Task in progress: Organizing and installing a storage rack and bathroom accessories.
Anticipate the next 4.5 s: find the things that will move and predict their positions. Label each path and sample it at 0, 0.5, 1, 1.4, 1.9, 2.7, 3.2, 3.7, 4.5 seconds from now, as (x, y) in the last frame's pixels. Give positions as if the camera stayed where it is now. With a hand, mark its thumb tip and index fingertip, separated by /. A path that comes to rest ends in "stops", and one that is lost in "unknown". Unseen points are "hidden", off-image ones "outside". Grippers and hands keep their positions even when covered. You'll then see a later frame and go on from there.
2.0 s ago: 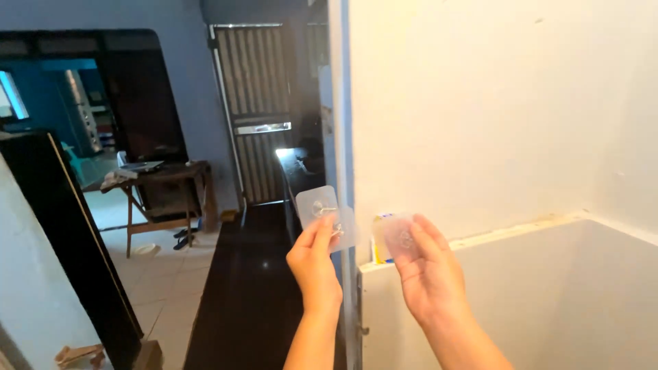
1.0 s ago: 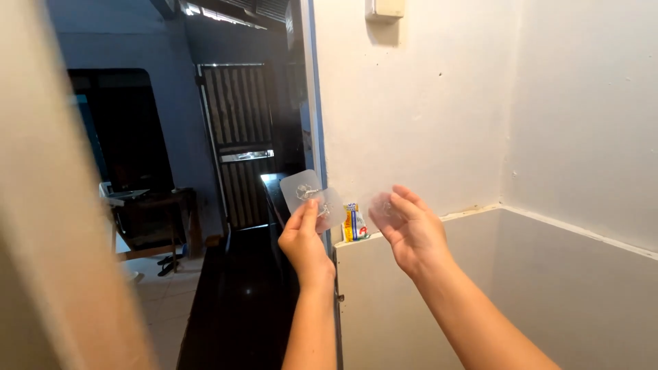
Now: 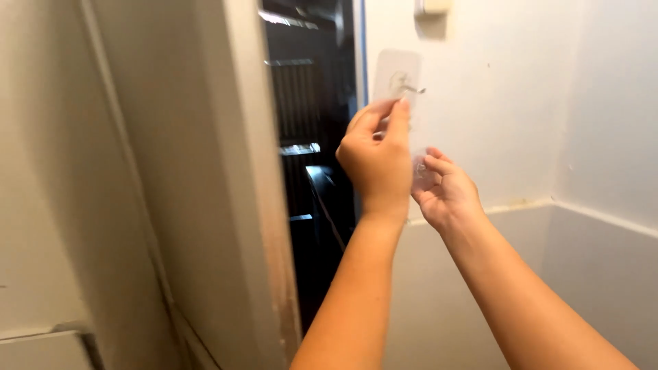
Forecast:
clear adhesive hook: (398, 80) outside outside outside (325, 2) (354, 28) (355, 34) stops
clear adhesive hook: (393, 145) outside outside (311, 15) (351, 37) (369, 54) (368, 58) stops
clear adhesive hook: (423, 173) (388, 126) (323, 38) (331, 87) (368, 82) (375, 85) stops
gray textured door: (206, 195) (206, 195) (192, 111) (207, 130) (238, 117) (252, 101) (253, 104) (248, 93) (259, 104)
left hand: (400, 102)/(398, 100) outside outside outside (333, 15)/(334, 18) (357, 38)/(360, 40) (358, 42)/(360, 45) stops
right hand: (430, 158)/(430, 149) (402, 13)/outside outside (323, 52)/(321, 47) (360, 57)/(355, 50) (364, 65)/(365, 59) (362, 68)/(365, 62) (362, 70)/(360, 65) (364, 72)/(366, 60)

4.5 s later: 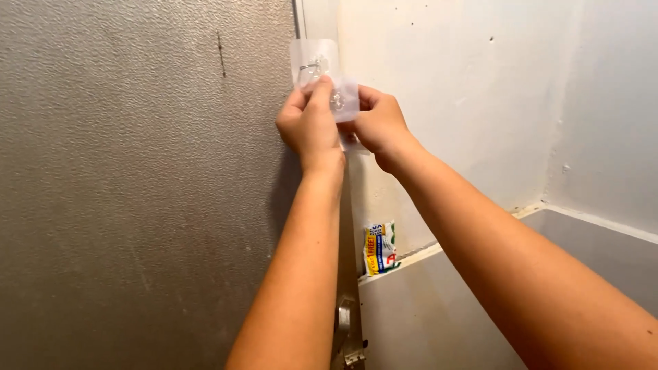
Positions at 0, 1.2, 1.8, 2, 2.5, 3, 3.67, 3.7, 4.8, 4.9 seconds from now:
clear adhesive hook: (315, 64) (592, 351) outside outside outside outside outside outside outside outside
clear adhesive hook: (342, 101) outside outside outside outside outside outside outside hidden hidden
clear adhesive hook: (353, 143) outside outside outside hidden hidden hidden hidden hidden hidden
gray textured door: (159, 185) (359, 296) (359, 296) (359, 296) (359, 296) (359, 296) (359, 296) (359, 296) hidden hidden
left hand: (322, 78)/(328, 80) (586, 364)/(592, 366) outside outside outside outside outside outside outside outside
right hand: (336, 117)/(336, 95) outside outside outside outside outside outside outside outside outside

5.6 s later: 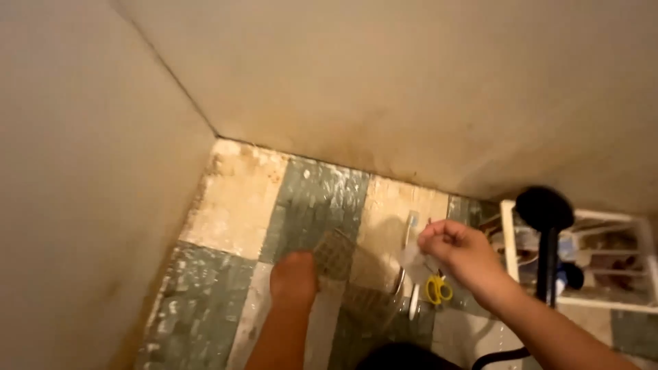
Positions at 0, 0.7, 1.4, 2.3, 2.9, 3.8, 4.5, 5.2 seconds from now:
beige wire basket rack: (355, 275) (260, 166) outside outside outside outside outside outside

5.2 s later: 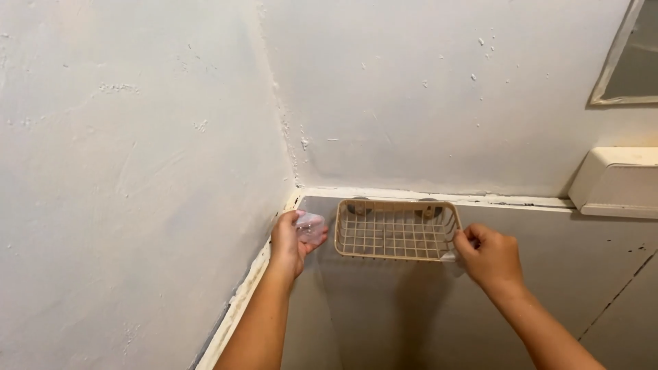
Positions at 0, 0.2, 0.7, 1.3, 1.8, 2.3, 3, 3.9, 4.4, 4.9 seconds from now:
clear adhesive hook: (311, 227) (316, 227) (324, 237) (320, 244) (322, 236) (323, 229) (320, 239) hidden hidden hidden
beige wire basket rack: (396, 230) (393, 231) (394, 232) (390, 233) (390, 233) (386, 236) (383, 241) (382, 244) (378, 248) (378, 247)
left hand: (297, 213)/(304, 213) (310, 231)/(312, 215) (321, 230)/(316, 226) (313, 227)/(324, 229) (324, 217)/(337, 228) (318, 210)/(328, 212) (317, 223)/(323, 227) (321, 231)/(318, 230) (310, 236)/(309, 239) (308, 239)/(307, 241)
right hand: (459, 231)/(462, 239) (455, 231)/(458, 239) (453, 233)/(456, 241) (453, 233)/(456, 240) (451, 231)/(455, 239) (447, 237)/(453, 244) (440, 244)/(446, 251) (435, 247)/(441, 254) (434, 250)/(440, 257) (432, 248)/(443, 259)

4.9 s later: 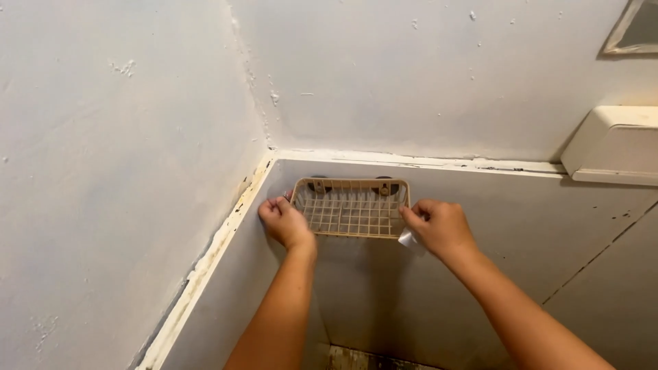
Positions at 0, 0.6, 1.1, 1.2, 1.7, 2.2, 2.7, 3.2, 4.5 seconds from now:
beige wire basket rack: (350, 208) (351, 210) (369, 204) (369, 203) (371, 194) (373, 192) (372, 192) (369, 191) (375, 192)
left hand: (278, 198)/(277, 200) (278, 197)/(278, 198) (291, 192)/(291, 193) (293, 194)/(291, 193) (299, 189)/(300, 195) (298, 185)/(300, 188) (297, 185)/(298, 182) (293, 178)/(296, 178) (296, 172)/(303, 182)
right hand: (404, 210)/(415, 220) (353, 178)/(357, 183) (303, 180)/(306, 175) (306, 178)/(313, 178) (303, 181)/(307, 189) (299, 180)/(303, 177) (302, 176)/(301, 179) (304, 170)/(299, 179) (307, 177)/(306, 182)

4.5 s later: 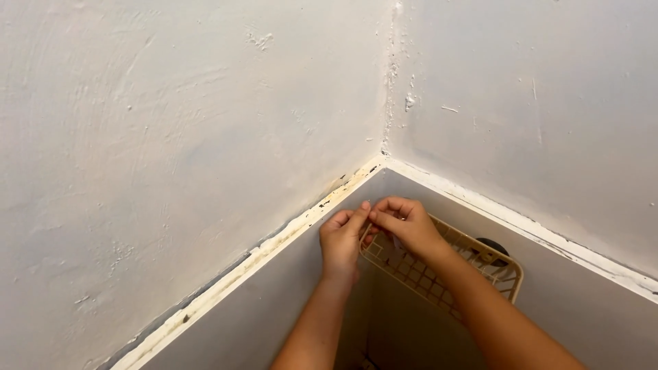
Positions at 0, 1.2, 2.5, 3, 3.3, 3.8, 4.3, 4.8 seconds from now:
left hand: (365, 204)/(368, 217) (369, 208)/(369, 219) (373, 206)/(376, 217) (377, 211)/(379, 213) (374, 209)/(378, 214) stops
right hand: (374, 214)/(371, 217) (376, 218)/(375, 223) (382, 211)/(382, 222) (388, 204)/(385, 217) stops

